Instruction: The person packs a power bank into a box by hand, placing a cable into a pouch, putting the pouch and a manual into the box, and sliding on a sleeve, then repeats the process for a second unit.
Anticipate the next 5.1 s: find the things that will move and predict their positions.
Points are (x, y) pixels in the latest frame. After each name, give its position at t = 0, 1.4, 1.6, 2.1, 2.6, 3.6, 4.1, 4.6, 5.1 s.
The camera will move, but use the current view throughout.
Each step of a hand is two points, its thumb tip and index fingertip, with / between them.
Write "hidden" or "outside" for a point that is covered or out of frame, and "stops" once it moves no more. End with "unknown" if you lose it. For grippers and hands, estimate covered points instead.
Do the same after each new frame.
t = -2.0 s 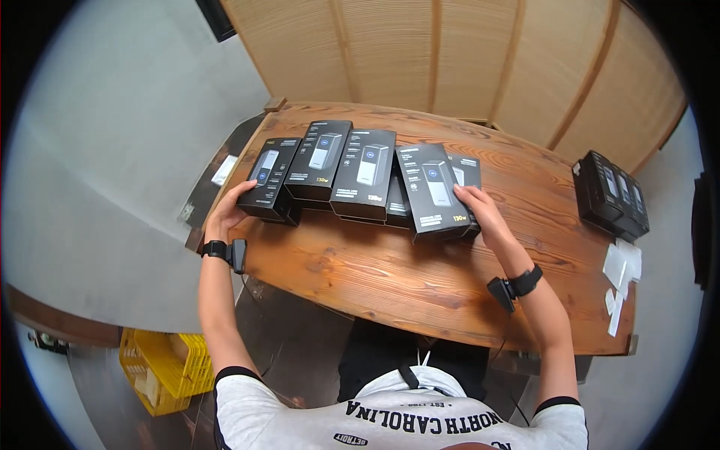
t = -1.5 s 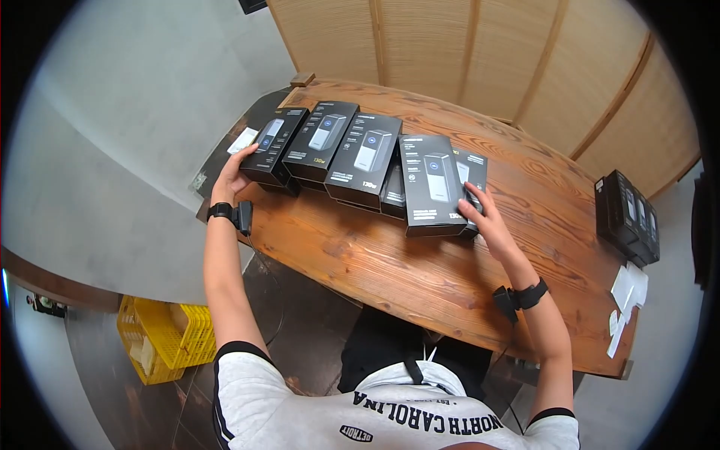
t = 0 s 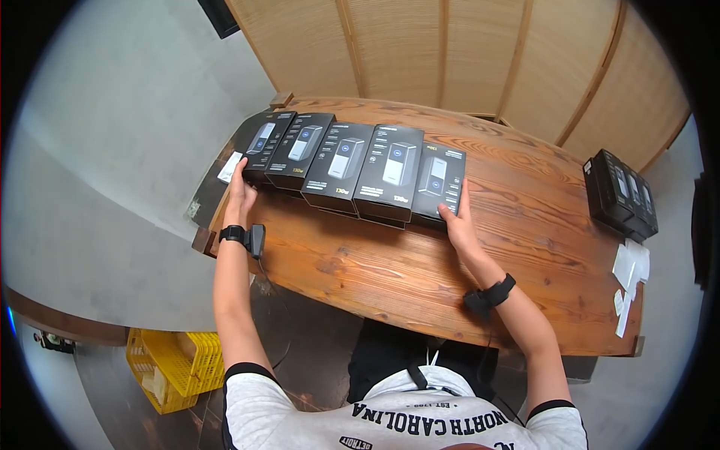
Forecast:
black printed box sleeve: (439, 182) (464, 281) (465, 293) (466, 298) (461, 299) (254, 228) stops
left hand: (244, 157)/(252, 155) (423, 283)/(412, 272) (421, 291)/(413, 289) (422, 299)/(413, 299) (427, 297)/(427, 296) (242, 257)/(246, 253) (372, 281)/(379, 265) (476, 273)/(476, 263) (472, 287)/(485, 265)
right hand: (438, 203)/(463, 179) (487, 335)/(502, 325) (490, 339)/(506, 333) (491, 341)/(515, 331) (492, 342)/(505, 275) (503, 320)/(534, 280) (522, 324)/(523, 288) (519, 302)/(547, 274) (493, 312)/(520, 274)

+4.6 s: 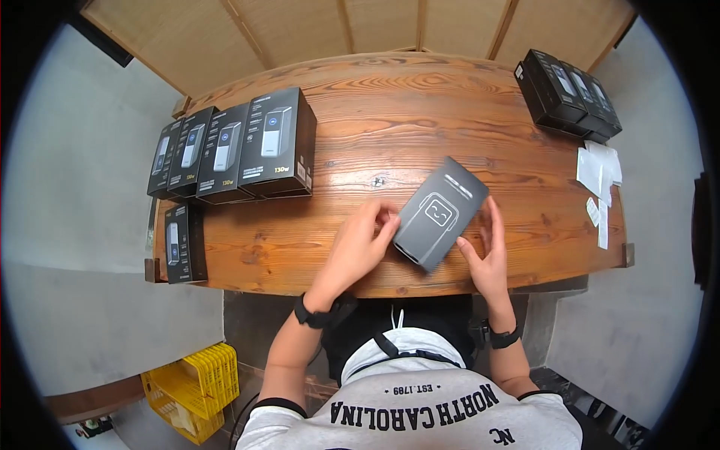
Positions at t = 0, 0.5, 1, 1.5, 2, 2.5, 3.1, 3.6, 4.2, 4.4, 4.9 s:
black flip-lid box with robot logo: (440, 214) (426, 225) (418, 225) (412, 226) (430, 226) (424, 224) (424, 225) (425, 225) (421, 225) (417, 228) (412, 229)
white folded paper manual: hidden hidden (416, 222) (413, 222) (431, 221) (595, 201) (588, 208) (622, 210) (596, 207) (604, 198) (607, 224)
small white paper card: hidden hidden hidden hidden hidden hidden (583, 201) (576, 214) stops
left hand: (396, 222)/(394, 210) (388, 241)/(396, 211) (417, 236)/(392, 176) (373, 247)/(394, 233) (384, 252)/(418, 225) (382, 258)/(405, 235) (382, 259)/(404, 235) (383, 259)/(404, 236) (382, 260)/(402, 235) (379, 259)/(402, 235) (405, 249)/(416, 222)
right hand: (464, 239)/(487, 199) (429, 261)/(449, 209) (466, 230)/(469, 201) (433, 242)/(432, 225) (441, 236)/(442, 229) (588, 208)/(598, 215) (585, 216)/(590, 218) (618, 217)/(621, 216) (592, 212)/(599, 204) (593, 200)/(594, 203) (549, 199)/(553, 182)

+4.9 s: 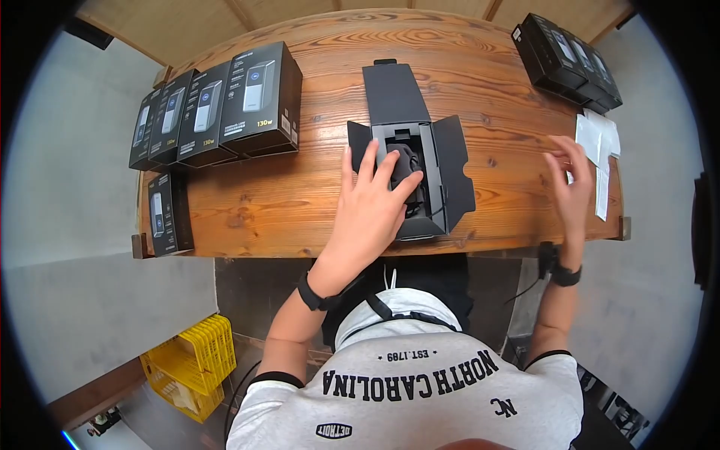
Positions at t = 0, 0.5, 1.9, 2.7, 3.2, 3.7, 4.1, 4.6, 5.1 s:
black flip-lid box with robot logo: (408, 180) (401, 161) stops
gray drawstring pouch: (405, 171) (379, 195) (408, 204) (463, 236) (438, 209) (502, 206) (496, 183) (414, 185) (429, 188)
left hand: (401, 203)/(412, 173) (344, 172)/(343, 164) (395, 237)/(399, 224) (397, 230)/(353, 142) (380, 210)/(387, 188) (506, 179)/(464, 123) (429, 177)/(406, 112) (319, 190)/(324, 143) (337, 198)/(342, 160)
right hand: (549, 157)/(553, 141) (415, 206)/(412, 160) (430, 228)/(433, 221) (469, 245)/(461, 227) (477, 204)/(486, 166) (490, 219)/(459, 198) (526, 190)/(503, 179) (559, 185)/(560, 176) (571, 182)/(572, 182)

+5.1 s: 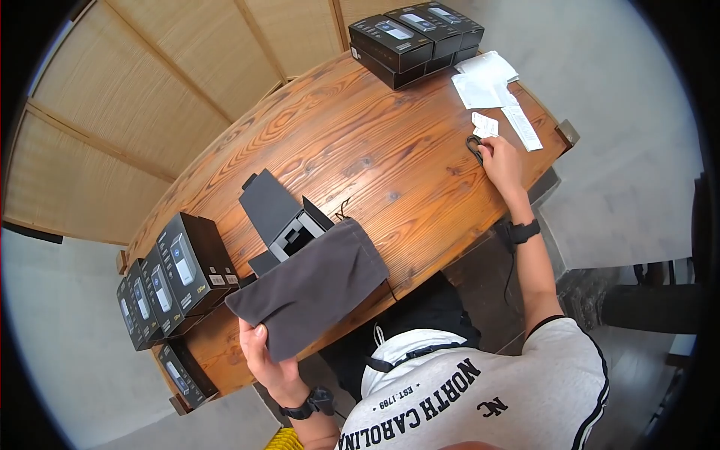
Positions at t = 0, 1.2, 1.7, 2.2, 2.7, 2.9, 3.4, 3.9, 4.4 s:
black printed box sleeve: (193, 260) (193, 260) (193, 260) (193, 260) (193, 260) (193, 260) (193, 260) (197, 259) (324, 264)
black flip-lid box with robot logo: (298, 236) (298, 236) (299, 281) (283, 268) (297, 99) (311, 87) stops
gray drawstring pouch: (312, 287) (421, 207) (402, 214) stops
left hand: (258, 330)/(253, 296) (315, 322)/(275, 290) (354, 310)/(312, 273) (332, 302)/(266, 280) (328, 311)/(302, 289) (325, 312)/(302, 291) (325, 311)/(301, 291) (323, 313)/(301, 293) (289, 307)/(273, 293)
right hand: (481, 147)/(483, 144) (430, 177)/(428, 150) (310, 222)/(291, 205) (353, 302)/(312, 301) (320, 123)/(292, 109) (325, 119)/(301, 97) (210, 232)/(227, 224) (204, 262)/(215, 261) (334, 241)/(318, 232)

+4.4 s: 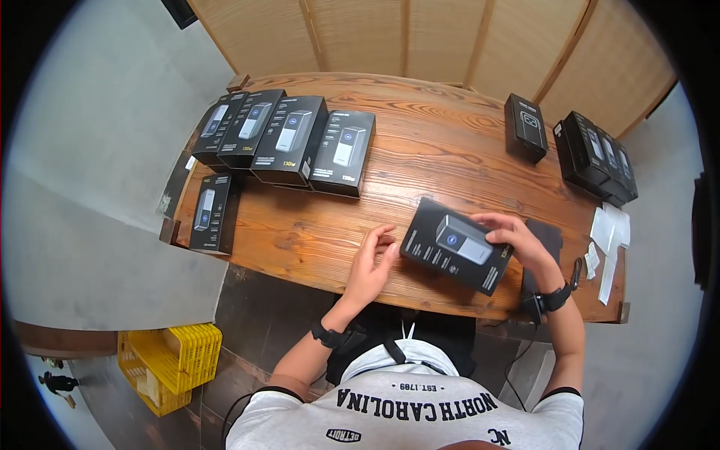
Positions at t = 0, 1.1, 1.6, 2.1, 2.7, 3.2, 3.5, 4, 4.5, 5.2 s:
black printed box sleeve: (458, 244) (439, 260) (312, 250) (237, 222) stops
black flip-lid box with robot logo: hidden hidden (462, 260) (455, 246) (453, 247) (460, 264) (456, 265) (451, 260) stops
white folded paper manual: hidden hidden hidden hidden hidden (478, 261) (478, 261) (478, 261) (464, 254) (604, 255)
left hand: (398, 249)/(392, 227) (402, 257)/(403, 257) (274, 257)/(283, 253) (220, 253)/(230, 254) (386, 261)/(387, 257) (437, 255)/(438, 216) (459, 278)/(447, 224) (411, 256)/(414, 214) (414, 272)/(438, 270) (409, 274)/(433, 270)
right hand: (487, 236)/(471, 220) (472, 302)/(486, 236) (485, 299)/(499, 237) (465, 289)/(499, 236) (473, 293)/(489, 241) (489, 284)/(509, 232) (463, 285)/(485, 244) (491, 270)/(492, 247) (450, 270)/(462, 256) (602, 260)/(602, 258)

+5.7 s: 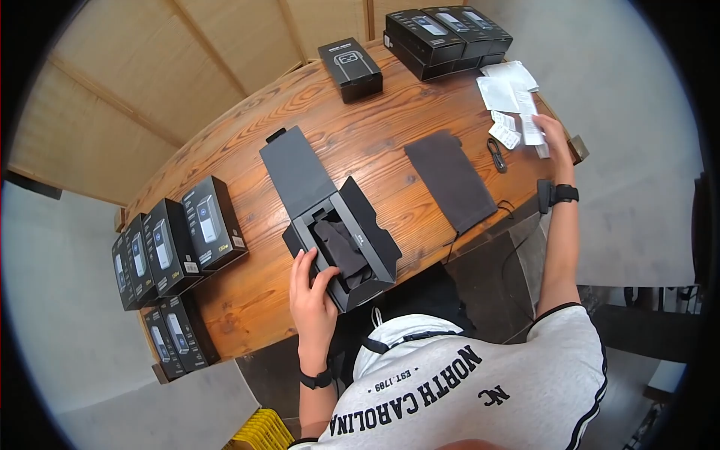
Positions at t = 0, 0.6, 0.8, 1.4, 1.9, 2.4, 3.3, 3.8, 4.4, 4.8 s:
white folded paper manual: (529, 121) (538, 138) stops
gray drawstring pouch: (341, 249) (341, 249) (341, 249) (336, 228) (307, 249) (322, 261) (350, 195) (367, 175) (314, 212) (369, 224)
left hand: (317, 288)/(333, 272) (320, 287)/(332, 271) (320, 286)/(332, 271) (321, 276)/(317, 259) (314, 271)/(307, 264) (331, 300)/(286, 245) (302, 200)/(280, 170) (334, 148)/(309, 94) (249, 224)/(252, 151) (319, 209)/(330, 146)
right hand: (532, 117)/(528, 120) (497, 117)/(498, 105) (378, 201)/(378, 192) (349, 238)/(339, 225) (347, 246)/(329, 193) (330, 276)/(326, 259) (409, 169)/(398, 167) (414, 179)/(390, 181) (493, 158)/(496, 149) (448, 205)/(436, 174)

